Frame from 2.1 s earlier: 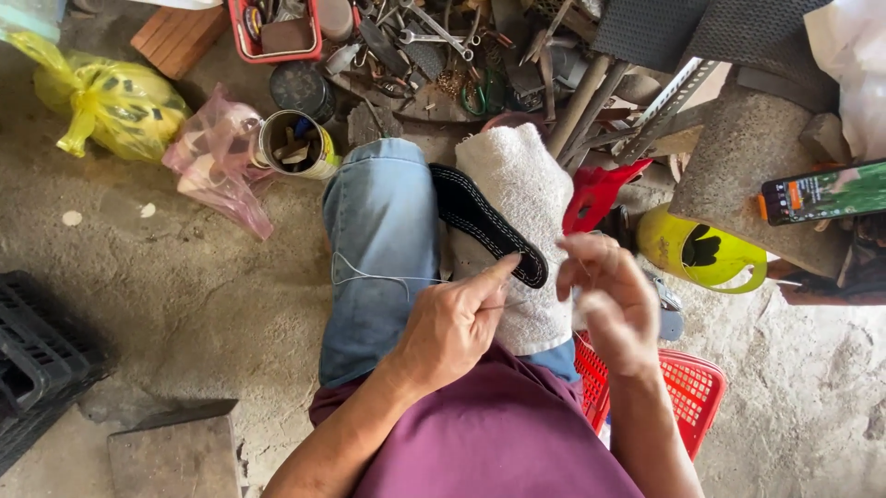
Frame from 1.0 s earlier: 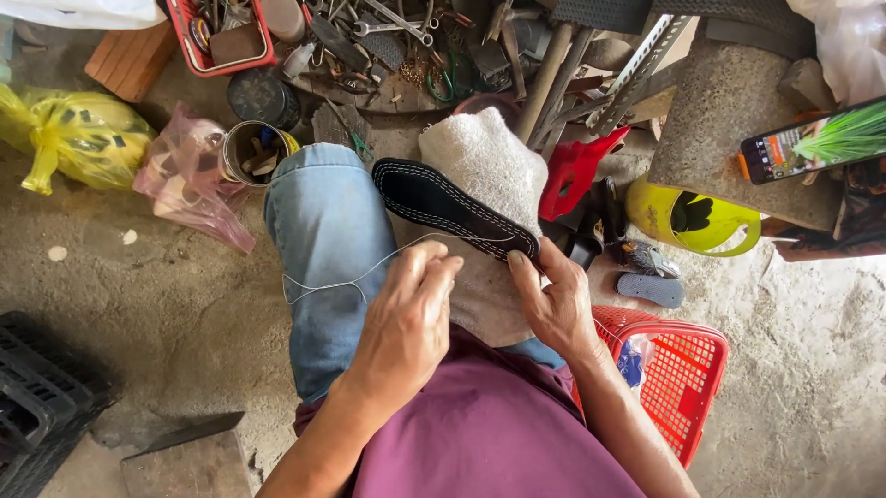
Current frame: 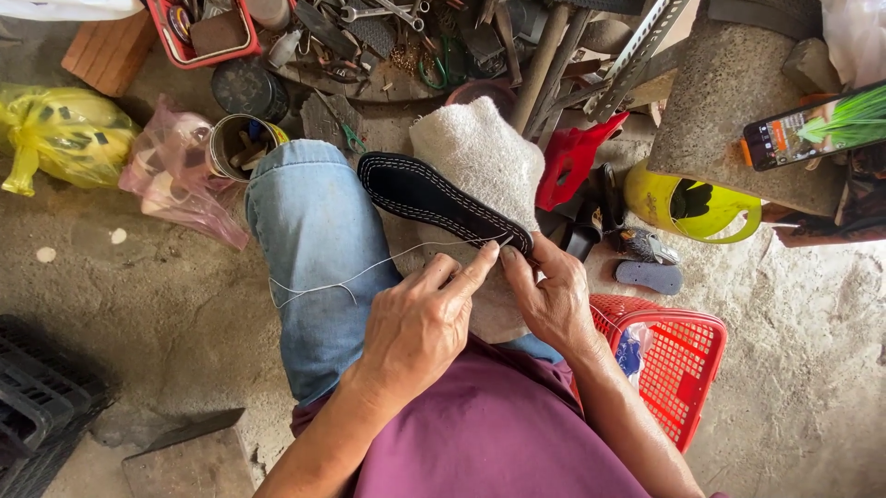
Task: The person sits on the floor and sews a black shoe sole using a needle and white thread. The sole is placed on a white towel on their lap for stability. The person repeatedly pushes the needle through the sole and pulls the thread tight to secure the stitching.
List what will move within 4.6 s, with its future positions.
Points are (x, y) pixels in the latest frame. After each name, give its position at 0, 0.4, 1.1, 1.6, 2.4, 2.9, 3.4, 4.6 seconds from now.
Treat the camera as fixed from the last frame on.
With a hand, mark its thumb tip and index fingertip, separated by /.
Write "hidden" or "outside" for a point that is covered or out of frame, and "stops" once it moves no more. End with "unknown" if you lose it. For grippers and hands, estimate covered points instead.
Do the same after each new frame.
black shoe sole: (442, 202) (431, 205) (428, 220) (424, 227) (426, 228) (412, 239) (414, 249) (424, 233)
sewing awl needle: (501, 243) (472, 250) hidden hidden (445, 264) (434, 275) (366, 297) (423, 285)
white thread: (381, 263) (361, 275) (588, 311) (487, 246) (470, 258) (458, 280) (401, 276) (421, 274)
left hand: (464, 288)/(501, 244) (432, 291)/(469, 258) (436, 285)/(470, 251) (425, 277)/(431, 264) (435, 271)/(432, 266) (425, 296)/(375, 305) (397, 309)/(357, 315) (424, 278)/(411, 290)
right hand: (508, 252)/(510, 266) (482, 264)/(499, 280) (465, 269)/(490, 285) (546, 242)/(550, 230) (477, 260)/(465, 249) (457, 281)/(452, 243) (485, 327)/(463, 328) (459, 281)/(464, 279)

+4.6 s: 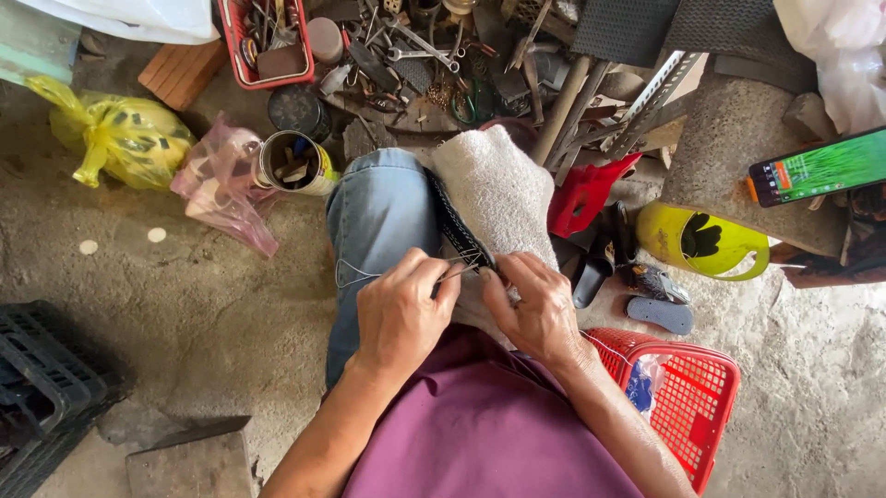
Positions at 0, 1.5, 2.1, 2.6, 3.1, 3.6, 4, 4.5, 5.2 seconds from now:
black shoe sole: (458, 230) (475, 219) (479, 219) (480, 219) (479, 220) (478, 219) (477, 218) (479, 218) (471, 225)
sewing awl needle: (455, 274) (530, 310) (528, 303) (527, 300) (523, 301) (536, 238) (542, 239) (543, 240) hidden
white thread: (454, 264) (421, 267) (424, 258) (434, 260) (425, 262) (425, 245) (427, 246) (428, 246) (596, 277)
left hand: (457, 267)/(444, 278) (505, 286)/(526, 256) (514, 284)/(532, 253) (508, 282)/(530, 254) (510, 282)/(529, 253) (509, 282)/(530, 253) (515, 278)/(539, 253) (516, 278)/(541, 254) (463, 266)/(509, 236)
right hand: (489, 272)/(493, 272) (568, 241)/(560, 248) (548, 243)/(546, 237) (536, 279)/(552, 237) (534, 260)/(541, 257) (540, 248)/(541, 258) (541, 248)/(539, 258) (543, 248)/(543, 261) (500, 258)/(509, 260)

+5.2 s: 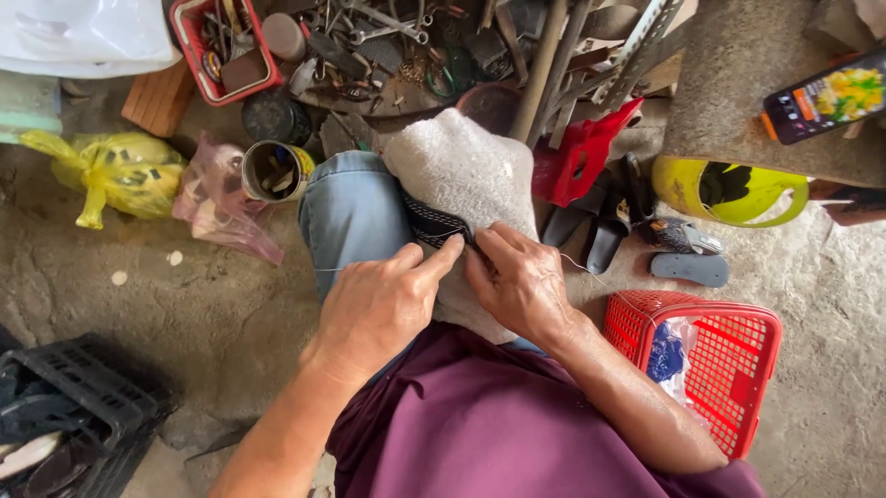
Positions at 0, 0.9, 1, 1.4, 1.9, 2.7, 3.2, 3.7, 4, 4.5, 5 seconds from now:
black shoe sole: (433, 224) (430, 238) (427, 238) (429, 238) (418, 240) (412, 249) (415, 241) (411, 221) (437, 218) stops
sewing awl needle: hidden (439, 249) (439, 249) (438, 247) (411, 259) (330, 317) (395, 308) (435, 254) (389, 309) (447, 296) (493, 285)
white thread: (574, 263) (457, 262) (471, 268) (452, 242) (439, 255) (393, 266) (363, 273) (314, 282) (445, 268) (367, 257) (387, 253)
left hand: (425, 273)/(469, 234) (424, 258)/(425, 253) (426, 258)/(425, 253) (428, 256)/(427, 255) (422, 271)/(397, 275) (368, 296)/(360, 317) (417, 299)/(415, 305) (429, 250)/(422, 247) (426, 313)/(416, 323) (272, 295)/(267, 274) (468, 265)/(486, 239)
right hand: (469, 255)/(479, 256) (469, 276)/(469, 269) (493, 281)/(482, 286) (465, 247)/(455, 234) (459, 266)/(442, 232) (515, 325)/(517, 348) (433, 262)/(443, 263) (456, 258)/(467, 271) (507, 239)/(506, 258) (502, 237)/(521, 251) (558, 205)/(558, 213)

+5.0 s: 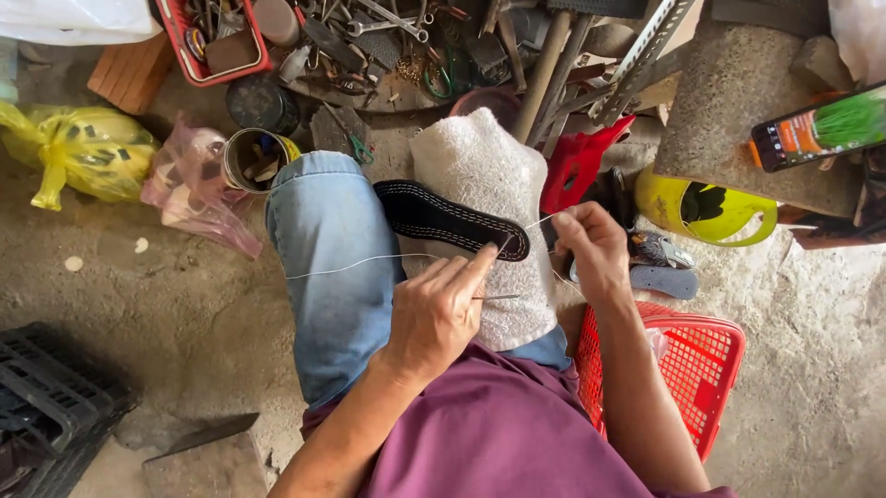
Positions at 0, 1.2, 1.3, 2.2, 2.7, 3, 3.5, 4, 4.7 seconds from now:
black shoe sole: (448, 221) (468, 235) (477, 243) (467, 231) (467, 224) (448, 221) (442, 212) (456, 221) (426, 241)
sewing awl needle: (498, 297) (476, 246) (426, 240) (530, 224) (510, 226) (488, 217) hidden hidden (415, 227)
white thread: (388, 257) (354, 266) (455, 234) (379, 256) (366, 260) (354, 266) (600, 298) (624, 319) (466, 216)
left hand: (474, 276)/(494, 250) (459, 283)/(464, 240) (404, 282)/(413, 245) (491, 270)/(524, 236) (459, 272)/(503, 235) (447, 264)/(485, 226) (409, 250)/(450, 221) (416, 240)/(464, 210) (397, 249)/(408, 223)
right hand: (560, 218)/(558, 226) (533, 257)/(536, 269) (547, 250)/(566, 271) (536, 231)/(523, 246) (515, 237)/(523, 251) (504, 225)/(508, 238) (448, 230)/(470, 243) (464, 227)/(482, 241) (537, 201)/(552, 169)

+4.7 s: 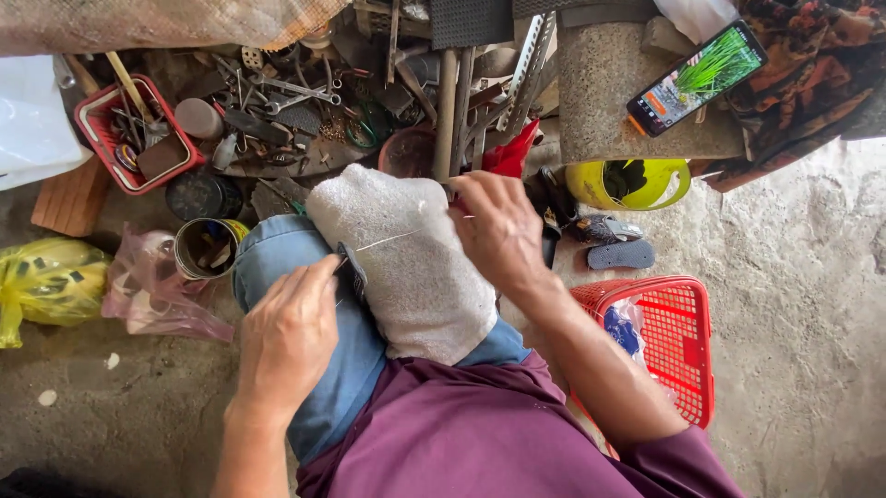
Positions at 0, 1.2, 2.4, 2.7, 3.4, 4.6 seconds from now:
black shoe sole: (352, 270) (355, 274) (345, 275) (354, 262) (367, 252) (368, 249)
sewing awl needle: (342, 260) hidden (275, 317) (310, 317) (317, 311) (327, 304)
white thread: (392, 239) (355, 260) (326, 276) (336, 267) (351, 257) (364, 259)
left hand: (330, 284)/(335, 259) (348, 267)/(340, 276) (307, 303)/(307, 300) (339, 289)/(323, 267) (360, 282)/(350, 289) (355, 291)/(353, 297)
right hand: (451, 210)/(454, 179) (395, 247)/(345, 249) (372, 298)/(359, 221) (371, 268)/(354, 221) (390, 241)/(407, 252) (388, 241)/(398, 248)

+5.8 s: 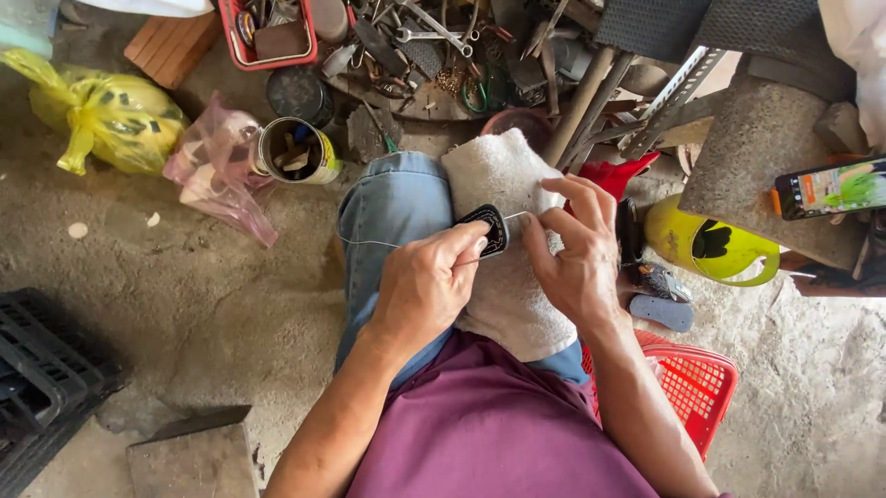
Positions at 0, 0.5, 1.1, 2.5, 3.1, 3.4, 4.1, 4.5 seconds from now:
black shoe sole: (483, 230) (486, 229) (489, 235) (488, 226) (499, 221) (502, 222) (483, 240) (481, 237)
sewing awl needle: (472, 260) (477, 260) (489, 228) hidden hidden hidden hidden hidden
white thread: (515, 216) (374, 242) (493, 219) (622, 318) (636, 310) (646, 315) (538, 264) (506, 233)
left hand: (481, 244)/(495, 235) (478, 240)/(493, 231) (459, 257)/(484, 227) (455, 256)/(502, 226) (474, 238)/(513, 218) (473, 241)/(510, 226) (479, 233)/(474, 231) (477, 232)/(469, 243)
right hand: (525, 218)/(537, 233) (494, 260)/(509, 238) (521, 238)/(526, 232) (508, 239)/(511, 245) (511, 237)/(525, 248) (515, 246)/(522, 245) (564, 272)/(551, 280) (519, 244)/(510, 215)

